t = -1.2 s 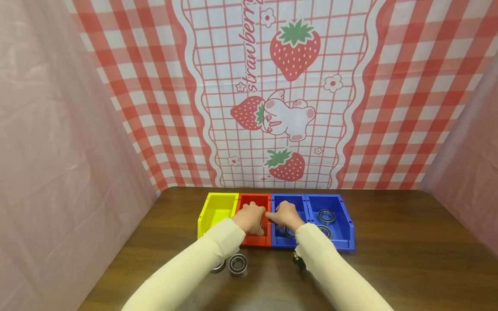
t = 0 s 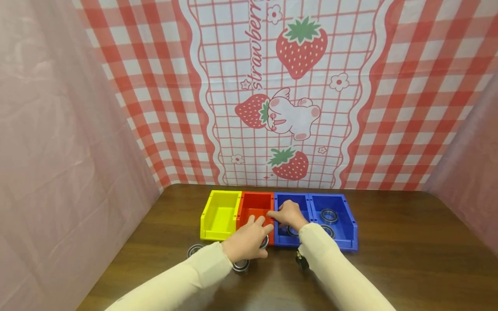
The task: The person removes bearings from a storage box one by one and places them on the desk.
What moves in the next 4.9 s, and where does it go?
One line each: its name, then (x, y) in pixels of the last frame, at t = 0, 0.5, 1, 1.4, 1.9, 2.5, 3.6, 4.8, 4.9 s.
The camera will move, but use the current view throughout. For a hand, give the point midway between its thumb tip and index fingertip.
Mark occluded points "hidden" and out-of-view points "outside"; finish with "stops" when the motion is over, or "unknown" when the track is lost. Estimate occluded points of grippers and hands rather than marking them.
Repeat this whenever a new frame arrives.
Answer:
steel ball bearing: (261, 241) (266, 258) (268, 265) (267, 265) (265, 264) stops
left hand: (274, 241) (276, 261) (277, 269) (276, 269) (274, 268) (275, 259) (280, 211) stops
right hand: (278, 216) (278, 216) (278, 216) (278, 216) (278, 217) (277, 214) (289, 219) (292, 227) (293, 226)

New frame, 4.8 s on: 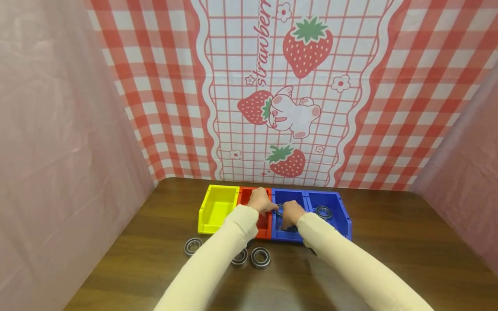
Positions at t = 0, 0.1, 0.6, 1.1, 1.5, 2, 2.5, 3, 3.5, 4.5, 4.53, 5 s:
steel ball bearing: (290, 225) (290, 225) (289, 223) (288, 220) (291, 225) (293, 236) (292, 256) (285, 262) stops
right hand: (290, 223) (290, 222) (288, 222) (286, 220) (289, 225) (289, 236) (289, 255) (284, 262) (282, 261) (283, 253) (284, 252) (286, 219)

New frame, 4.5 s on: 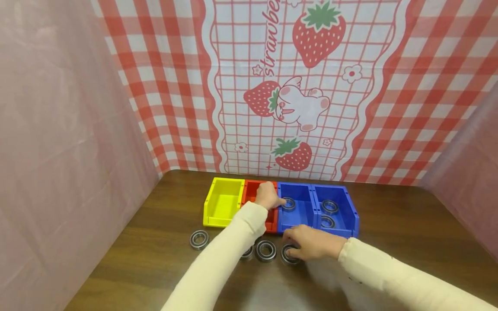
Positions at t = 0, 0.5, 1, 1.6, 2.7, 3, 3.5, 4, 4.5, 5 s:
steel ball bearing: (288, 204) (288, 204) (288, 204) (288, 206) (291, 210) (290, 210) (293, 206) (296, 208) (304, 222) (312, 246)
right hand: (290, 247) (292, 214) unknown

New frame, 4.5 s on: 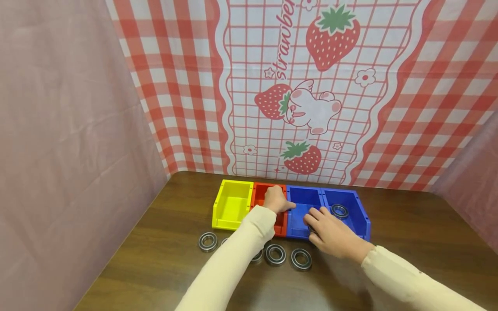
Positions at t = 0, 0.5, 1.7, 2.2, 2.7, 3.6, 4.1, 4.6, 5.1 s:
steel ball bearing: (314, 226) (323, 251) (324, 262) stops
right hand: (311, 227) (319, 252) (319, 263) (331, 254) (342, 224) (339, 223) stops

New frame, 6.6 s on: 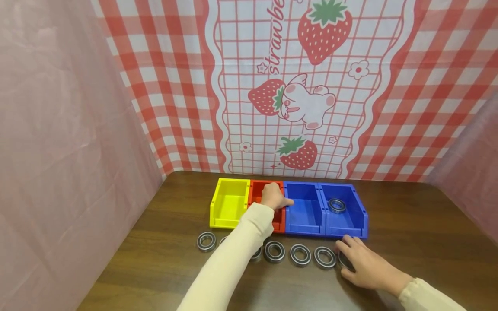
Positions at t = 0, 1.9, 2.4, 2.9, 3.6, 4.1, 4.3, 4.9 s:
steel ball bearing: (337, 205) hidden hidden (337, 213) (338, 205) (345, 214) (352, 226) (369, 258)

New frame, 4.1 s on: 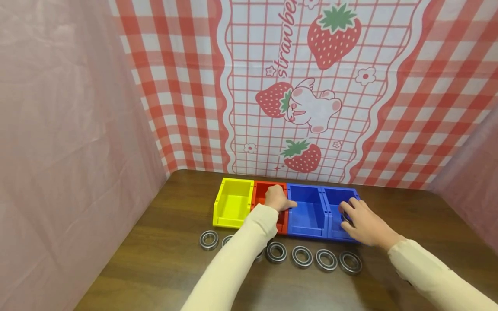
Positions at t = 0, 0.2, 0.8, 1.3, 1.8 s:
steel ball bearing: (348, 217) (355, 230) (371, 262) (372, 262) hidden
left hand: (295, 202) (294, 201) (294, 201) (293, 201) (276, 209)
right hand: (345, 217) (349, 229) (365, 261) (365, 261) (333, 225)

